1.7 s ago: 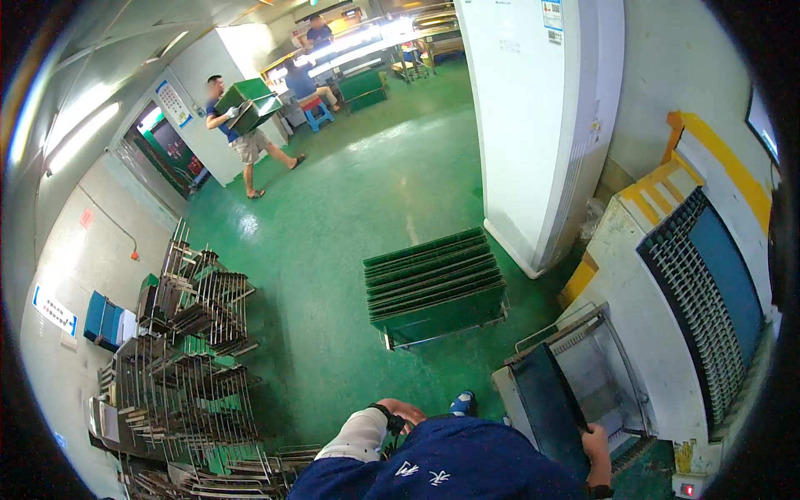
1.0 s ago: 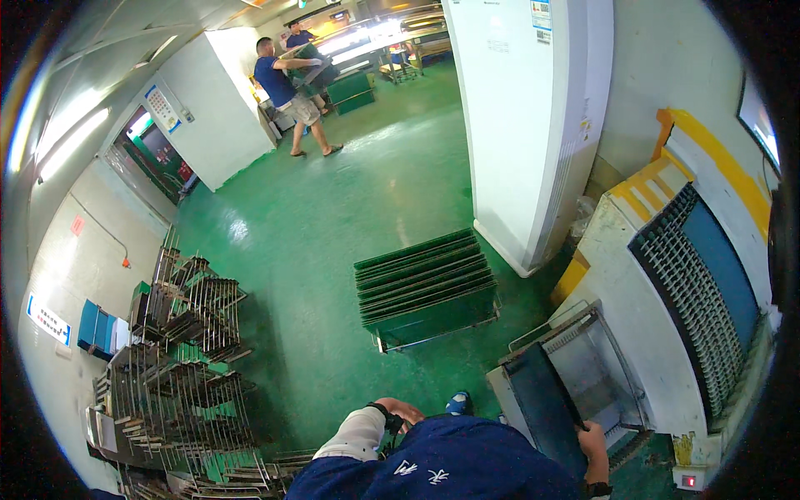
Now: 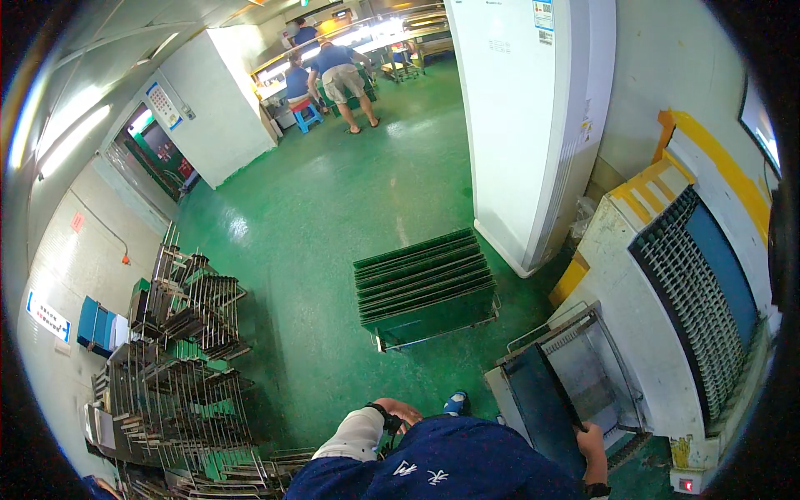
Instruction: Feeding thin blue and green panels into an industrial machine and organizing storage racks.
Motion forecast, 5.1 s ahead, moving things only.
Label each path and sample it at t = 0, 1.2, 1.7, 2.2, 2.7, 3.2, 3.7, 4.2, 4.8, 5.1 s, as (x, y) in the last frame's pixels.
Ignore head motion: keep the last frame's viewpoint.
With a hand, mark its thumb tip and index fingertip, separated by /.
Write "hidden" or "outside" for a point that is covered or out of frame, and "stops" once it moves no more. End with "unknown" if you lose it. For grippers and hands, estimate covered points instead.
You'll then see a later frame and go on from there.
thin blue panel: (544, 403) (543, 404) (544, 405) (562, 400) (664, 362) (711, 321) (711, 312) (716, 308) (717, 303) (718, 302)
left hand: (422, 427)/(423, 422) (421, 426)/(423, 421) (421, 426)/(422, 422) (420, 429)/(422, 424) (427, 419)/(430, 415) (429, 413)/(434, 408) (432, 415)/(436, 410) (436, 414)/(438, 408) stops
right hand: (575, 428)/(578, 428) (575, 428)/(579, 427) (575, 428)/(580, 427) (585, 433)/(593, 428) (674, 437)/(684, 428) (701, 393)/(706, 381) (696, 356)/(693, 356) (702, 352)/(692, 349) (697, 344)/(693, 341) (699, 345)/(692, 342)

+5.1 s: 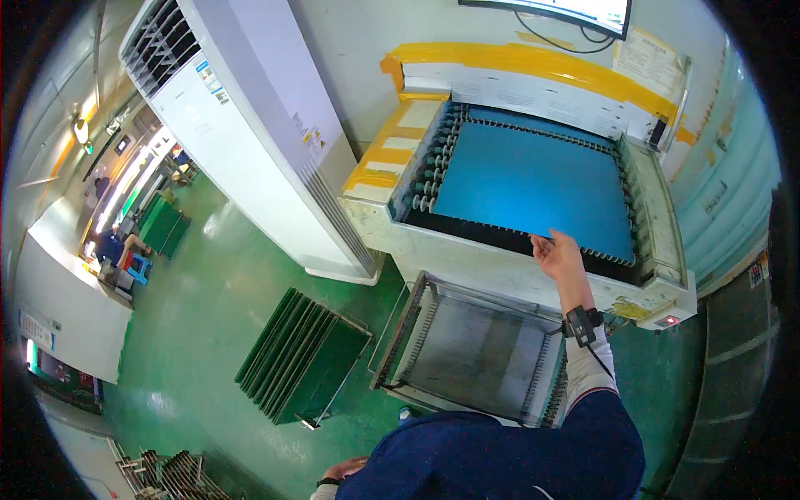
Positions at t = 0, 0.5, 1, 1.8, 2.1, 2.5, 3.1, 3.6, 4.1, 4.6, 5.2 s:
thin blue panel: (534, 184) (535, 184) (540, 182) (492, 188) stops
thin blue panel: (466, 403) (466, 403) (466, 403) (466, 403) (466, 403) (446, 392) stops
left hand: (370, 458)/(371, 450) (370, 457)/(370, 451) (370, 460)/(370, 453) (365, 475)/(367, 468) (367, 472)/(368, 464) (365, 471)/(368, 462) (363, 470)/(369, 461) (370, 468)/(374, 461) stops
right hand: (552, 228)/(543, 231) (553, 232)/(548, 233) (542, 236)/(551, 220) (507, 288)/(511, 275) (474, 387)/(477, 377) (478, 398)/(481, 392) (479, 394)/(485, 387) (484, 392)/(487, 383) stops

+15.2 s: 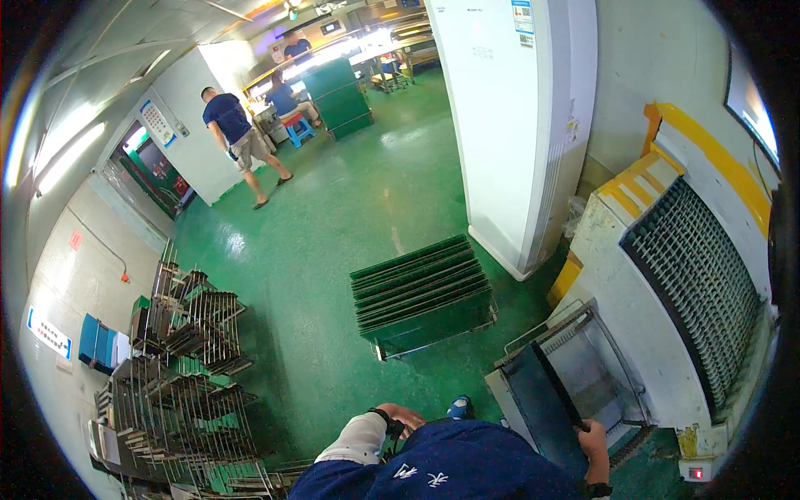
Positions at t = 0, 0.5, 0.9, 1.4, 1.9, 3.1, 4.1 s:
thin blue panel: (545, 404) (545, 404) (545, 404) (545, 404) (544, 404) (643, 373) (711, 292)
right hand: (576, 429)/(580, 424) (575, 429)/(580, 426) (576, 429)/(580, 426) (574, 431)/(581, 426) (575, 430)/(580, 426) (674, 447)/(689, 430) (705, 328)/(704, 327)

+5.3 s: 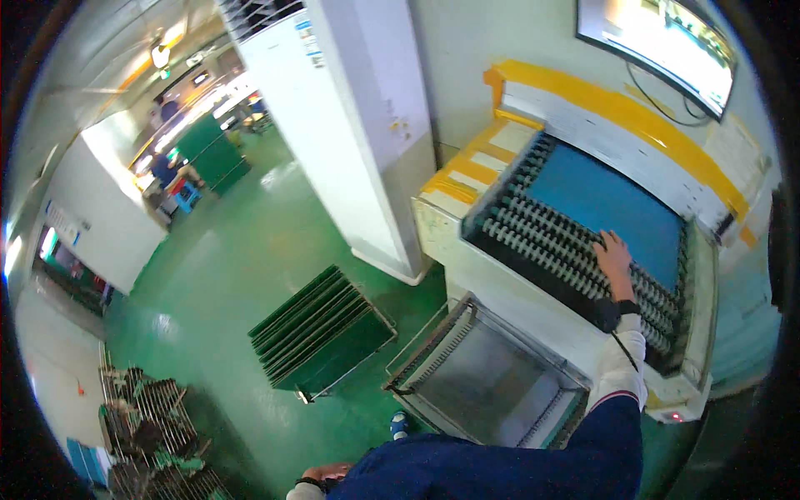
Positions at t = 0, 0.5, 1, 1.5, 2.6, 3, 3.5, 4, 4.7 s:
thin blue panel: (435, 419) (435, 419) (435, 419) (427, 416) (500, 381) (581, 317) (579, 297) (584, 283) (588, 268)
left hand: (350, 469)/(354, 464) (361, 469)/(367, 467) (353, 463)/(361, 458) (349, 461)/(355, 454) (345, 457)/(355, 450) (346, 451)/(356, 448) (348, 458)/(355, 452) (352, 463)/(358, 453) (356, 463)/(361, 458)
right hand: (596, 247)/(603, 232) (591, 246)/(597, 234) (505, 369)/(503, 355) (469, 438)/(478, 424) (581, 427)/(593, 419) (636, 390)/(638, 379) (592, 349)/(592, 349) (577, 330)/(570, 331) (583, 315)/(577, 315)

